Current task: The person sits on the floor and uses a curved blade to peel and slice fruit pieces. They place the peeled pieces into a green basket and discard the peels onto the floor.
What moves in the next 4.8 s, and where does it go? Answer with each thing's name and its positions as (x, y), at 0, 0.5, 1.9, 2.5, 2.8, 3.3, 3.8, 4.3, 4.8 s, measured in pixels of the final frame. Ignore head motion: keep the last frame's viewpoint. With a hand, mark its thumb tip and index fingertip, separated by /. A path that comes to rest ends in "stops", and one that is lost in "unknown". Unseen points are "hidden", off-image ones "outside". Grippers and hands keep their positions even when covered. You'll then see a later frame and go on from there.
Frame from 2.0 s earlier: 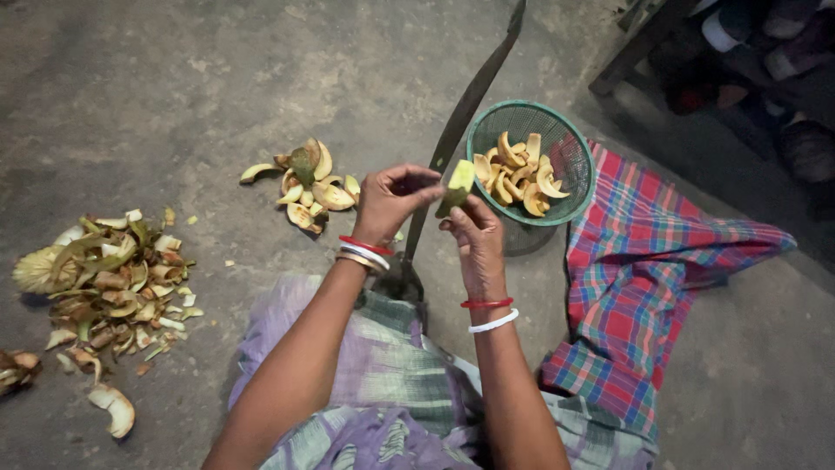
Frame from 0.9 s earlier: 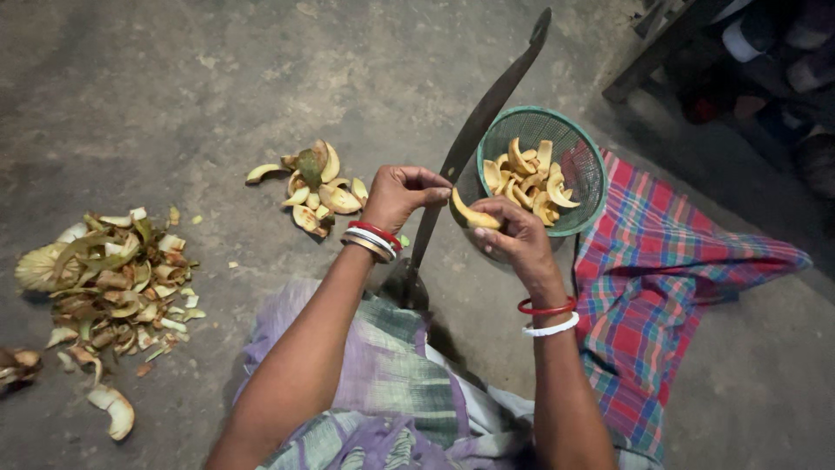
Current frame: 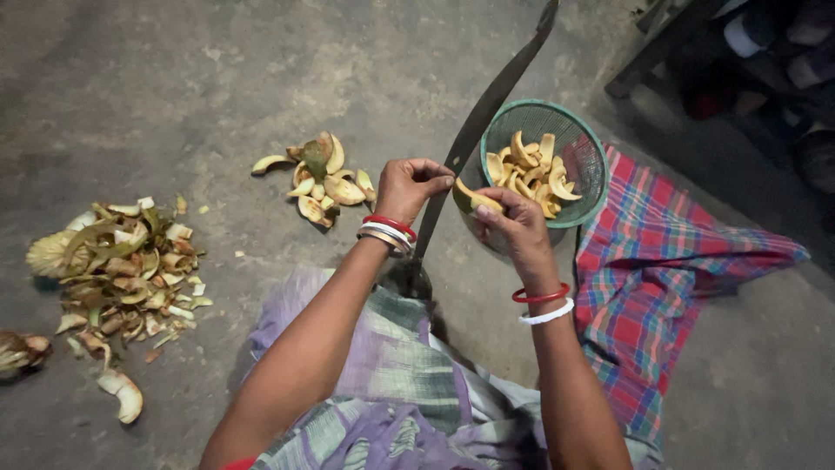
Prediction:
wide curved green-skinned fruit slice: (472, 198) (469, 201) (475, 191) (474, 187) (472, 184) (474, 172) (481, 191) (473, 182) (479, 182)
left hand: (449, 181)/(449, 175) (460, 211)/(463, 174) (458, 190)/(459, 178) (457, 186)/(457, 176) (456, 182)/(457, 173) (457, 180)/(458, 170) (461, 192)/(458, 183) stops
right hand: (480, 210)/(474, 200) (491, 195)/(474, 202) (481, 161)/(476, 162) (490, 161)/(487, 156) (489, 157)/(492, 149) (508, 151)/(510, 142) (496, 157)/(492, 156) (486, 154)/(483, 147) (494, 153)/(494, 150)

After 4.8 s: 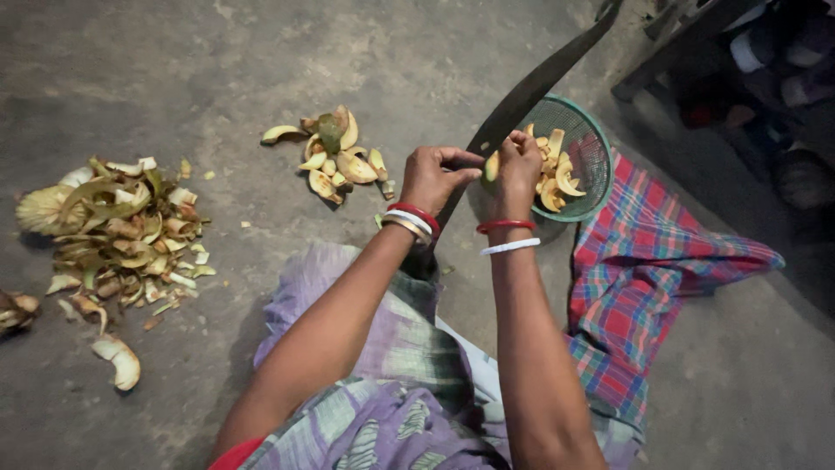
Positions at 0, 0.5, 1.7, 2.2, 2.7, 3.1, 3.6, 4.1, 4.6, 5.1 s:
wide curved green-skinned fruit slice: (492, 167) (491, 163) (489, 158) (499, 167) (492, 171) (493, 160) (496, 153) (503, 162) (507, 155) (501, 159)
left hand: (476, 175)/(478, 161) (476, 172)/(479, 157) (473, 174)/(472, 158) (475, 174)/(473, 164) (476, 181)/(477, 162) (474, 176)/(476, 160) (470, 173)/(472, 160) (491, 190)/(482, 175) (477, 171)/(481, 147) (477, 183)/(475, 162)
right hand: (506, 138)/(506, 136) (508, 136)/(511, 134) (510, 134)/(510, 134) (519, 142)/(517, 131) (507, 139)/(516, 130) (509, 138)/(524, 135) (519, 142)/(528, 135) (522, 143)/(522, 127) (509, 166)/(527, 131) (496, 168)/(499, 147)

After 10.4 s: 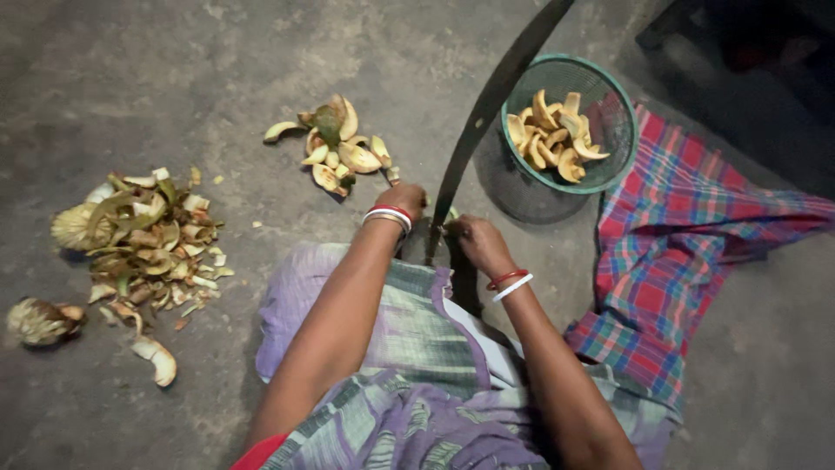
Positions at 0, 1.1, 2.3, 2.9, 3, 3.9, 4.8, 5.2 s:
narrow curved green-skinned fruit slice: (380, 150) (408, 125) (475, 143) (481, 117) (480, 115) (471, 134) stops
left hand: (415, 205)/(419, 202) (392, 134)/(392, 127) (465, 160)/(470, 120) (466, 132)/(477, 109) (466, 130)/(480, 109) (460, 143)/(473, 131) (466, 142)/(464, 112) (460, 144)/(458, 105)
right hand: (463, 240)/(450, 230) (463, 249)/(455, 231) (488, 116)/(482, 119) (500, 94)/(491, 106) (500, 95)/(495, 100) (495, 124)/(494, 117) (488, 128)/(490, 119) (449, 113)/(481, 115)

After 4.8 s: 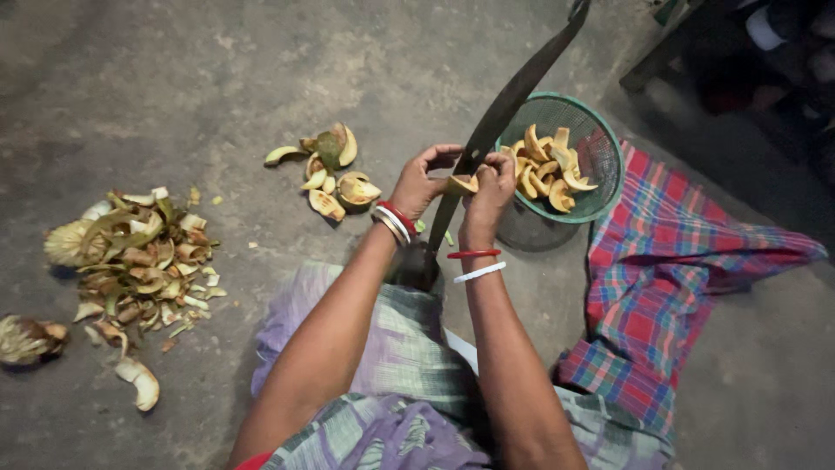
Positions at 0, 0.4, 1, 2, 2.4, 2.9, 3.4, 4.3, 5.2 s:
narrow curved green-skinned fruit slice: (463, 184) (467, 179) (465, 175) (471, 182) (477, 184) (478, 183) (479, 186) (478, 167) (481, 185)
left hand: (464, 181)/(462, 153) (458, 182)/(457, 145) (457, 187)/(462, 147) (464, 174)/(462, 140) (465, 172)/(461, 140) (469, 170)/(461, 137) (468, 173)/(463, 140) (470, 172)/(460, 136) (461, 187)/(459, 171)
right hand: (485, 169)/(486, 161) (449, 155)/(478, 158) (449, 159)/(483, 154) (462, 170)/(477, 154) (461, 171)/(477, 151) (462, 172)/(478, 140) (469, 181)/(481, 136) (479, 153)/(467, 150) (498, 181)/(483, 158)

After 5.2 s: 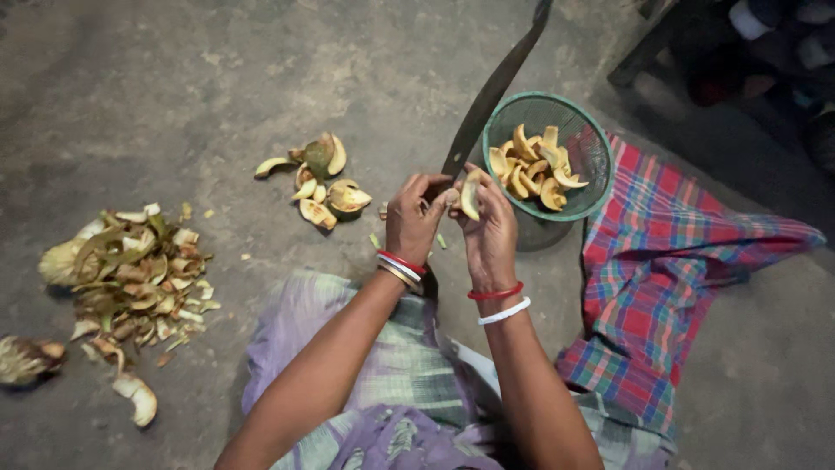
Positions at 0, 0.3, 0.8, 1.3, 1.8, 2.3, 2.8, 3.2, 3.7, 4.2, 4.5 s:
narrow curved green-skinned fruit slice: (468, 195) (480, 214) (475, 227) (463, 225) (452, 206) (466, 198) (467, 193) (468, 193) (468, 185) stops
left hand: (449, 197)/(445, 181) (434, 192)/(434, 187) (396, 183)/(403, 171) (457, 213)/(457, 191) (441, 189)/(446, 181) (452, 191)/(453, 180) (454, 186)/(454, 180) (456, 184)/(456, 175) (456, 186)/(456, 176) (456, 181)/(456, 171) (455, 180)/(454, 168)
right hand: (484, 189)/(469, 167) (491, 206)/(481, 184) (488, 223)/(478, 205) (474, 207)/(469, 199) (455, 227)/(461, 210) (477, 219)/(477, 200) (477, 213)/(477, 199) (474, 210)/(473, 200) (468, 202)/(470, 193) (463, 194)/(464, 189) (461, 195)/(462, 190)

